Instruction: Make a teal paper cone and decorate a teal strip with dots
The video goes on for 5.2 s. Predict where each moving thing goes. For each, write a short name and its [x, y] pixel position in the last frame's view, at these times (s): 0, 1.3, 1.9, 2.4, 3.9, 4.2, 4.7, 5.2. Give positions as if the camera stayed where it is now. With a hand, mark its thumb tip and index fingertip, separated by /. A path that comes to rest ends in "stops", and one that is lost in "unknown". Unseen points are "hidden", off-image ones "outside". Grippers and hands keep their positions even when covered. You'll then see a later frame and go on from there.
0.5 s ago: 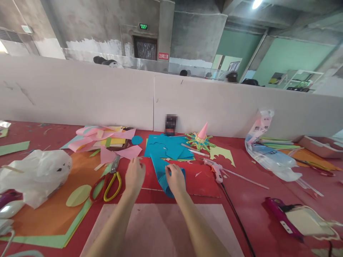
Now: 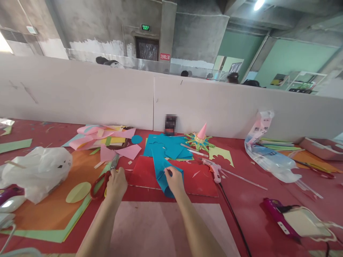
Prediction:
red and yellow scissors: [109, 175] [164, 160] [174, 155] [173, 157] [191, 165] [192, 166] [191, 165] [182, 168]
teal paper sheet: [164, 171] [170, 177] [170, 177] [170, 177] hidden [163, 155] [156, 145] [144, 140]
left hand: [122, 178]/[124, 174] [153, 161]/[154, 159] [173, 172]/[175, 163] [171, 173]/[174, 162] unknown
right hand: [167, 169]/[164, 171] [168, 165]/[163, 168] [183, 160]/[180, 167] [176, 162]/[172, 158] [186, 163]/[186, 162] [188, 162]/[187, 160] [186, 162]/[186, 160] [177, 168]/[180, 163]

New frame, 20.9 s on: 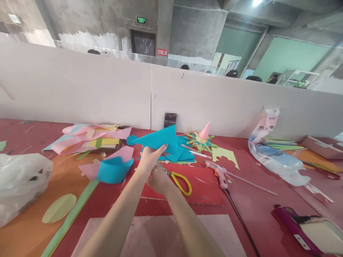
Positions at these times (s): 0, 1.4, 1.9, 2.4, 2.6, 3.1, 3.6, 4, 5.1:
teal paper sheet: [160, 140] [178, 161] [175, 161] [174, 161] [174, 162] [176, 161] [174, 157] [170, 156] [173, 158]
left hand: [168, 144]/[167, 148] [177, 161]/[174, 162] [172, 156]/[170, 157] [174, 157]/[171, 157] [173, 157]/[170, 158] [175, 158]/[172, 155] [166, 150]/[169, 148] [162, 148]/[163, 147] [164, 151]/[165, 150]

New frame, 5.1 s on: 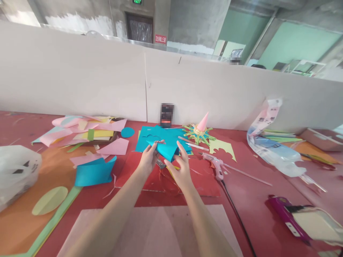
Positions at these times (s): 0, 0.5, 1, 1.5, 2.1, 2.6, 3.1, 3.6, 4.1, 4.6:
teal paper sheet: [167, 150] [172, 146] [173, 146] [174, 146] [174, 148] [171, 148] [174, 157] [177, 154] [174, 155] [174, 151]
left hand: [158, 143]/[160, 142] [164, 146]/[164, 142] [161, 144]/[164, 142] [160, 143]/[165, 142] [168, 148]/[167, 142] [165, 146]/[163, 142] [167, 148]/[168, 145] [175, 157]/[178, 144] [164, 156]/[175, 148] [160, 139]/[162, 136]
right hand: [168, 161]/[168, 160] [181, 153]/[178, 151] [183, 153]/[180, 153] [183, 153]/[181, 156] [181, 154]/[178, 156] [180, 154]/[177, 161] [180, 155]/[181, 149] [183, 155]/[182, 150] [183, 154]/[179, 150] [183, 157]/[178, 150]

